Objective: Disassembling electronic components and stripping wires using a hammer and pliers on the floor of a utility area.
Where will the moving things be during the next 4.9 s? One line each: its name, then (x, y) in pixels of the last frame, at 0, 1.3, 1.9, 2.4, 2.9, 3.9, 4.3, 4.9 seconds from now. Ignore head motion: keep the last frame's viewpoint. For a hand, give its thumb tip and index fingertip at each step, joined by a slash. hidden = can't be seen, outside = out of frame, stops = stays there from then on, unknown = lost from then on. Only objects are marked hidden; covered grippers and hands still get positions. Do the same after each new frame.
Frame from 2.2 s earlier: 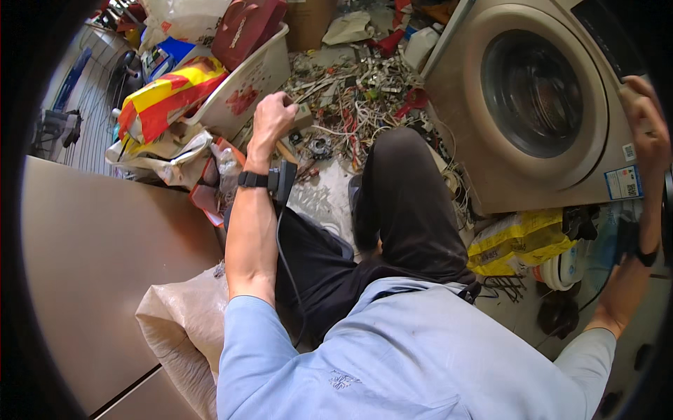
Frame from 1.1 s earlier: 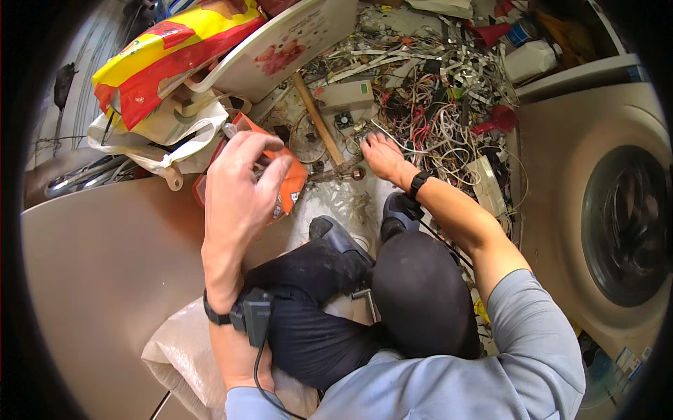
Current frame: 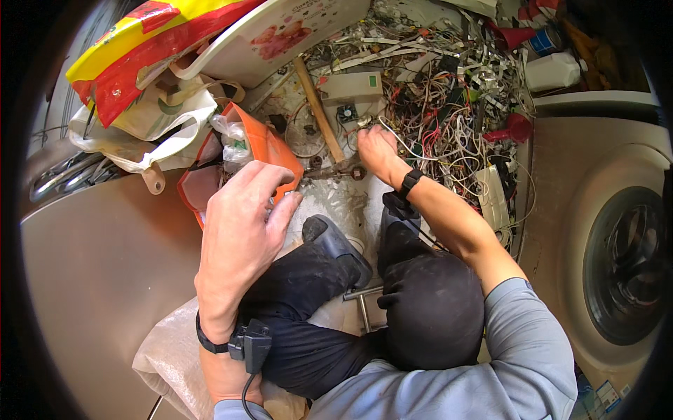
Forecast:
gray curved motor stator piece: (367, 134) (349, 183) (318, 180) (303, 177) (296, 177) (345, 180) (328, 194) (325, 201)
dark stator piece with thin wires: hidden hidden hidden (389, 132) (386, 121) (407, 154) (323, 168) (315, 170)
tiny yellow component: hidden hidden hidden hidden hidden hidden (294, 146) (334, 164)
left hand: (294, 199)/(287, 180) (354, 178)/(345, 164) (331, 168)/(331, 155) (313, 166)/(317, 147) (304, 161)/(313, 142) (327, 117)/(368, 136) (298, 131)/(353, 134) (259, 129)/(347, 157)
right hand: (367, 149)/(368, 142) (366, 188)/(342, 159) (384, 140)/(387, 125) (384, 135)/(388, 127) (393, 112)/(387, 108) (402, 59)/(352, 111) (335, 159)/(309, 126) (345, 173)/(335, 140)

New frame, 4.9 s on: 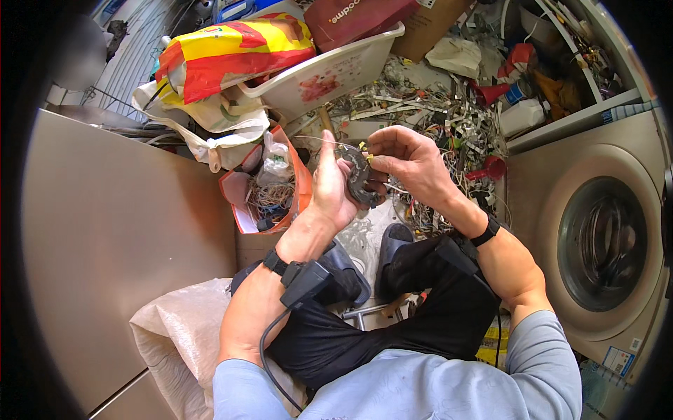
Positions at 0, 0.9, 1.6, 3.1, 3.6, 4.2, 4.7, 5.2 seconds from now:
gray curved motor stator piece: (359, 182) (356, 184) (354, 183) (352, 192) (352, 129) hidden hidden hidden
dark stator piece with thin wires: (354, 162) (350, 163) (348, 163) (347, 175) (347, 116) hidden hidden hidden
tiny yellow component: (368, 156) (376, 150) (374, 160) (377, 142) hidden hidden (376, 141) (322, 137)
left hand: (324, 132)/(374, 156) (324, 130)/(373, 165) (321, 127)/(365, 157) (331, 149)/(369, 171) (317, 89)/(349, 106) (310, 77)/(313, 80) (375, 121)/(393, 125) (327, 107)/(341, 114)
right hand: (374, 161)/(370, 144) (385, 142)/(371, 140) (390, 153)/(375, 144) (384, 140)/(379, 143) (405, 126)/(401, 132) (432, 116)/(423, 115) (399, 128)/(391, 114) (370, 209)/(364, 200)

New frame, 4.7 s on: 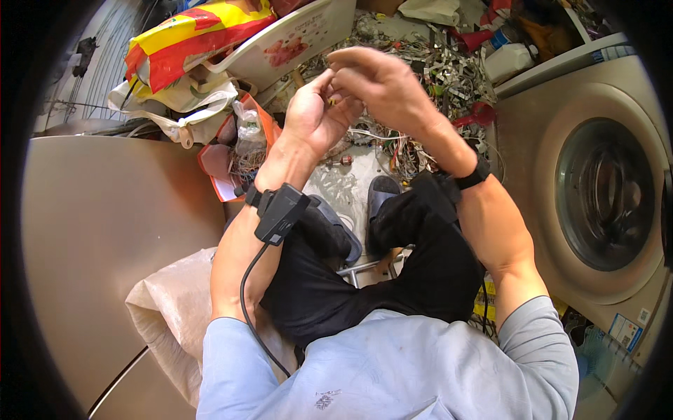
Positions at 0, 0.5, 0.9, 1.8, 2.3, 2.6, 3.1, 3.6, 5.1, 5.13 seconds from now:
long wooden-handled pick hammer: (299, 82) (299, 82) (299, 82) (299, 82) (299, 82) (299, 82) (299, 82) (293, 86) (579, 195) (578, 192)
tiny yellow component: (330, 86) (275, 90) (260, 97) (245, 110) (253, 107) (265, 101) (230, 101) hidden (393, 142) (396, 144)
small copper motor rotor: (345, 160) (345, 160) (348, 160) (340, 176) (340, 176) (340, 176) (340, 176) (340, 176) hidden hidden
tangled bundle of scrap wires: (421, 142) (421, 142) (421, 142) (420, 110) (420, 115) (431, 106) (429, 116) stops
left hand: (329, 68)/(348, 69) (276, 62)/(290, 66) (253, 75)/(269, 78) (234, 92)/(249, 95) (242, 88)/(256, 92) (255, 82)/(269, 87) (230, 100)/(234, 88) (224, 92)/(234, 86) (407, 112)/(405, 130) (413, 113)/(409, 134)
right hand: (348, 68)/(340, 56) (351, 162)/(345, 154) (355, 168)/(352, 162) (415, 136)/(408, 124) (399, 156)/(389, 141) (424, 144)/(411, 128) (366, 132)/(370, 126) (318, 130)/(325, 121) (518, 119)/(510, 116) (518, 116)/(512, 111)

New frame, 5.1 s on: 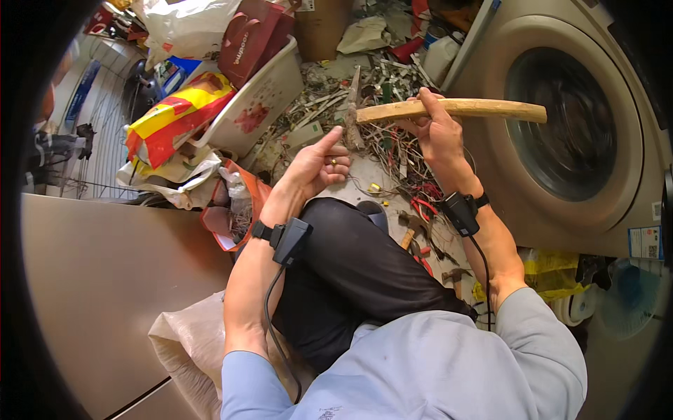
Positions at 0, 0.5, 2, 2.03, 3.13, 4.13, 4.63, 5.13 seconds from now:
long wooden-handled pick hammer: (436, 108) (433, 90) (498, 256) (497, 256) (482, 246) (493, 295) (484, 307) (471, 303)
tiny yellow component: (334, 162) (326, 149) hidden hidden hidden hidden hidden hidden
left hand: (338, 132)/(343, 150) (335, 131)/(340, 133) (289, 165)/(290, 166) (296, 166)/(297, 166) (339, 209)/(340, 208) (319, 179)/(320, 174) (281, 177)/(279, 174) (271, 186)/(268, 184)
right hand: (423, 93)/(419, 93) (407, 80)/(398, 72) (479, 255)/(479, 253) (478, 255)/(478, 253) (475, 254)/(476, 254) (475, 299)/(476, 297) (468, 308)/(464, 308) (455, 258)/(457, 255)

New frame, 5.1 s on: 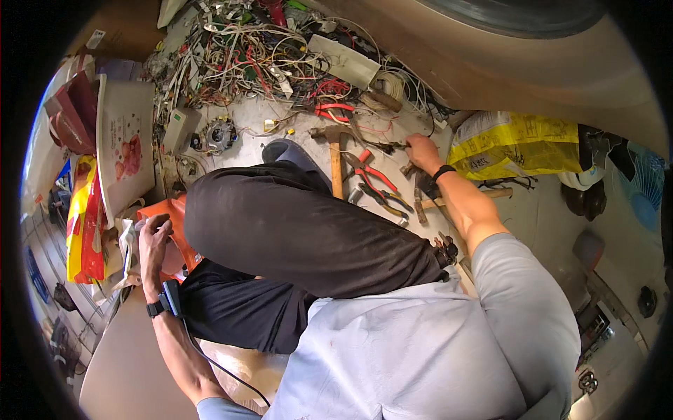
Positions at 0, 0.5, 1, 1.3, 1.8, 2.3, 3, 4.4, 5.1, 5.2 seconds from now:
red and black pliers: (370, 173) (370, 173) (370, 173) (357, 177) (377, 166) (134, 52) (169, 171) (188, 168) (182, 168) (178, 167)
small circuit board with white wires: (397, 145) (369, 119) (142, 159) (152, 214) (140, 195) (126, 209) (128, 221) (135, 211) (127, 214) (127, 215)
left hand: (168, 224)/(168, 219) (184, 176)/(184, 165) (119, 167)/(127, 147) (141, 205)/(144, 195) (128, 189)/(135, 175) (123, 196)/(123, 175) (137, 207)/(138, 192) (144, 198)/(150, 183) (140, 203)/(154, 199) (140, 202)/(154, 200)
right hand: (408, 149)/(410, 143) (388, 120)/(393, 112) (214, 123)/(215, 109) (360, 185)/(368, 167) (380, 172)/(372, 170) (133, 94)/(145, 90) (177, 177)/(166, 167) (196, 174)/(186, 162) (189, 166)/(179, 162) (185, 162)/(174, 160)

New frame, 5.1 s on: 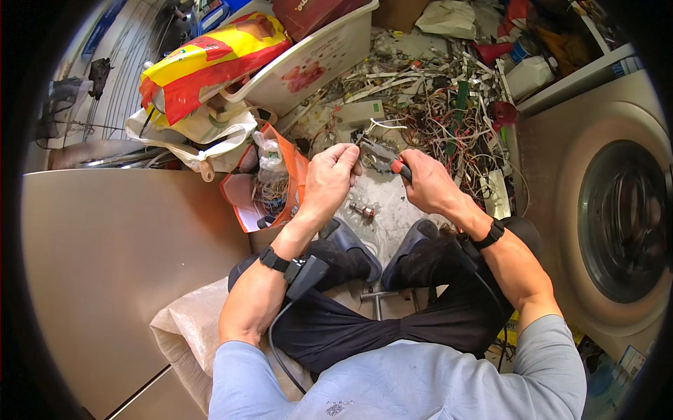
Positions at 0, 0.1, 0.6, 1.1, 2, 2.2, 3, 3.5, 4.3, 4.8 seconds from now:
red and black pliers: (397, 166) (399, 163) (407, 153) (406, 157) (393, 162) (397, 162) (404, 170) (483, 148) (445, 316) (440, 302)
small circuit board with white wires: (359, 145) (359, 146) (345, 144) (350, 142) (157, 123) hidden hidden hidden hidden hidden
left hand: (355, 146)/(362, 157) (355, 145)/(364, 159) (336, 140)/(359, 138) (345, 144)/(362, 135) (170, 115)/(170, 118) (173, 140)/(175, 144) (370, 160)/(373, 143) (352, 125)/(358, 120) (382, 198)/(385, 192) (382, 216)/(380, 212)
right hand: (408, 174)/(405, 162) (412, 170)/(407, 157) (406, 171)/(406, 158) (404, 173)/(405, 159) (400, 175)/(399, 162) (402, 176)/(400, 162) (404, 185)/(404, 175) (488, 178)/(480, 164) (443, 324)/(451, 320) (439, 284)/(443, 284)

